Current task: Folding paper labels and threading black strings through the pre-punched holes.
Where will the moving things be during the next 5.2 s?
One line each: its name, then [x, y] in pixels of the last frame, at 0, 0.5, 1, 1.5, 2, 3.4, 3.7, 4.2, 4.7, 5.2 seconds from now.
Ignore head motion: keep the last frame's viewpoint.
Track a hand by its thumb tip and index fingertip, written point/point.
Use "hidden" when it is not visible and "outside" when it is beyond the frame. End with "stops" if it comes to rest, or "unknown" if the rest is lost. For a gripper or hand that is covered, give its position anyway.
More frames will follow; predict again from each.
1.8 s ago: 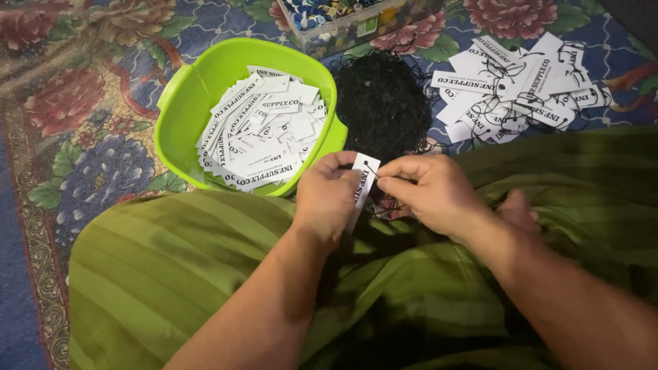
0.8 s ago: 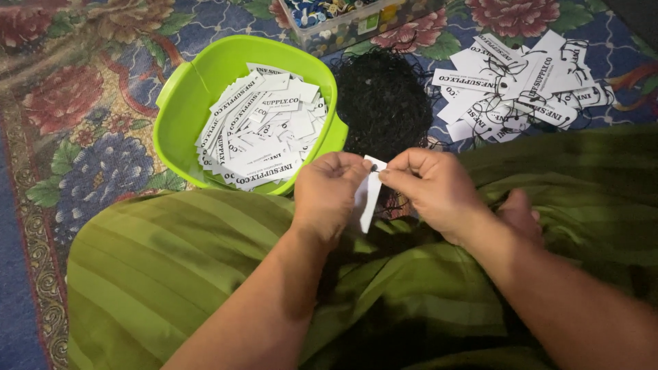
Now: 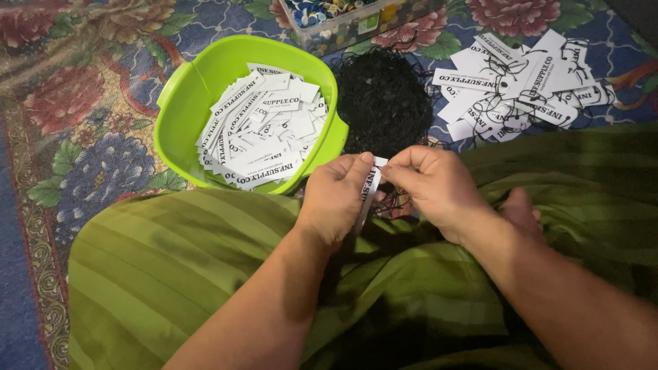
white printed paper label: [370, 192] [369, 208] [371, 198] [375, 208] [372, 195] [375, 200] [376, 198] [387, 201] [408, 153] [527, 64]
left hand: [363, 155]/[375, 168] [386, 167]/[391, 183] [361, 162]/[374, 171] [381, 159]/[385, 170] [370, 158]/[380, 169] [375, 167]/[383, 167] [374, 167]/[378, 166] [382, 171]/[382, 171] [293, 133]/[298, 129] [272, 166]/[269, 166]
right hand: [386, 171]/[384, 177] [375, 180]/[371, 178] [382, 183]/[380, 179] [375, 181]/[374, 181] [382, 179]/[380, 178] [383, 181]/[381, 171] [385, 180]/[381, 173] [389, 171]/[383, 170] [446, 134]/[440, 138] [490, 120]/[481, 122]

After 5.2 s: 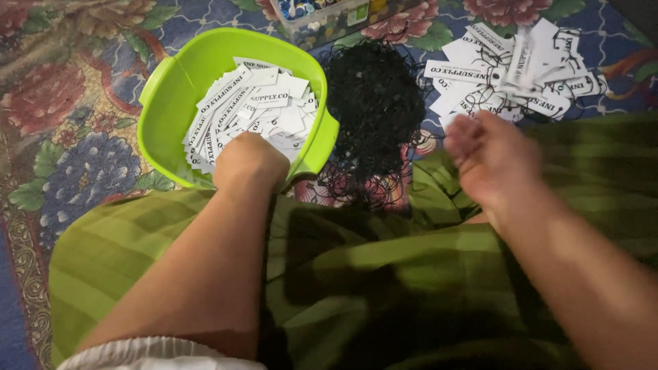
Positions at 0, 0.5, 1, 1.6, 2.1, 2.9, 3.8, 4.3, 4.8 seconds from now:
white printed paper label: hidden hidden hidden [248, 105] [259, 110] [352, 166] [363, 192] [357, 197] [350, 205]
thin black string: hidden hidden hidden [396, 144] [410, 138] [391, 143] [373, 163] stops
left hand: [265, 164]/[262, 164] [259, 152]/[266, 155] [254, 145]/[255, 136] [236, 122]/[234, 117] [258, 110]/[264, 101] [367, 164]/[362, 164] [369, 176]/[380, 170] [351, 154]/[370, 156] [377, 164]/[380, 168]
right hand: [485, 114]/[475, 116] [394, 176]/[383, 154] [395, 163]/[392, 155] [404, 144]/[395, 132] [427, 131]/[415, 130] [412, 127]/[404, 125] [381, 171]/[376, 171] [383, 167]/[378, 168] [385, 176]/[381, 178]

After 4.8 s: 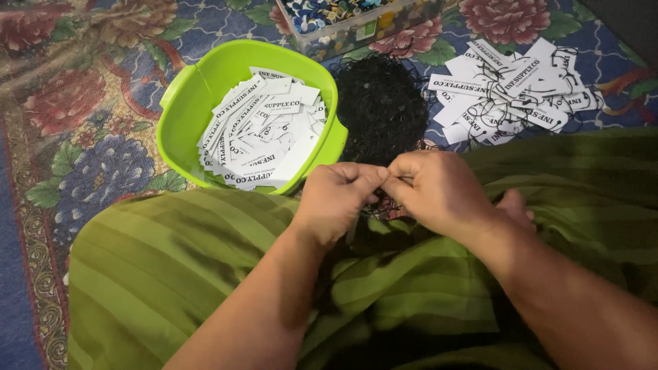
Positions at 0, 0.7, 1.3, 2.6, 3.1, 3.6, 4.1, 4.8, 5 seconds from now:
white printed paper label: [356, 211] [365, 201] [375, 218] [363, 195] [388, 181] [361, 199] [362, 205] [367, 194] [366, 195]
left hand: [383, 172]/[385, 176] [367, 174]/[373, 179] [381, 179]/[375, 168] [383, 167]/[378, 165] [378, 161]/[376, 165] [362, 160]/[368, 162] [358, 164]/[361, 157] [367, 163]/[370, 153] [363, 161]/[367, 154]
right hand: [390, 183]/[387, 185] [384, 173]/[377, 164] [384, 173]/[382, 174] [389, 180]/[379, 184] [393, 170]/[385, 175] [387, 177]/[377, 183] [387, 177]/[382, 187] [388, 178]/[383, 182] [388, 176]/[383, 177]

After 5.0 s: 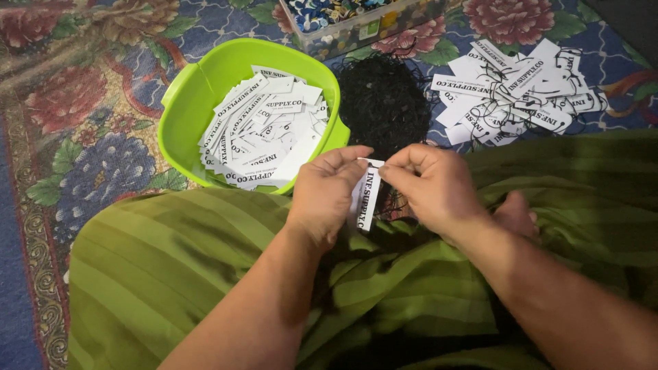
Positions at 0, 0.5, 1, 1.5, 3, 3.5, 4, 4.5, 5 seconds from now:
white printed paper label: [366, 195] [366, 201] [374, 200] [377, 204] [397, 203] [392, 201] [383, 205] [386, 213] [388, 210]
left hand: [364, 162]/[367, 154] [367, 156]/[377, 161] [361, 160]/[363, 162] [367, 156]/[379, 165] [364, 168]/[369, 165] [363, 165]/[366, 161] [375, 157]/[376, 159] [372, 164]/[383, 179] [378, 174]/[385, 180]

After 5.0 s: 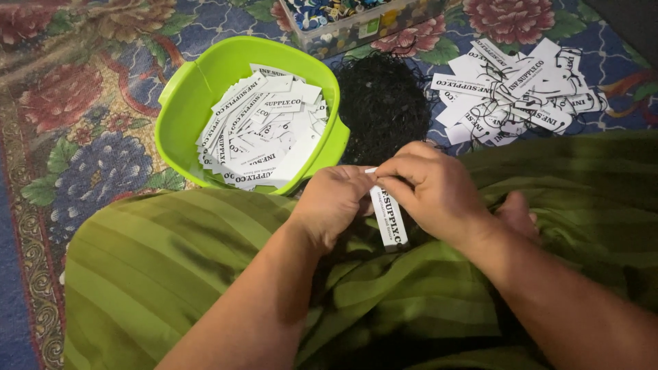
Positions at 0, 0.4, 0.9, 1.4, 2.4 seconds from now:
white printed paper label: [388, 210] [388, 213] [388, 217] [377, 215] [379, 220]
left hand: [378, 173]/[384, 180] [378, 179]/[383, 181] [380, 194]/[384, 189] [378, 175]/[381, 179] [373, 177]/[378, 183]
right hand: [387, 177]/[378, 176] [386, 181]/[385, 183] [385, 179]/[396, 185] [390, 173]/[405, 188] [388, 186]/[396, 191]

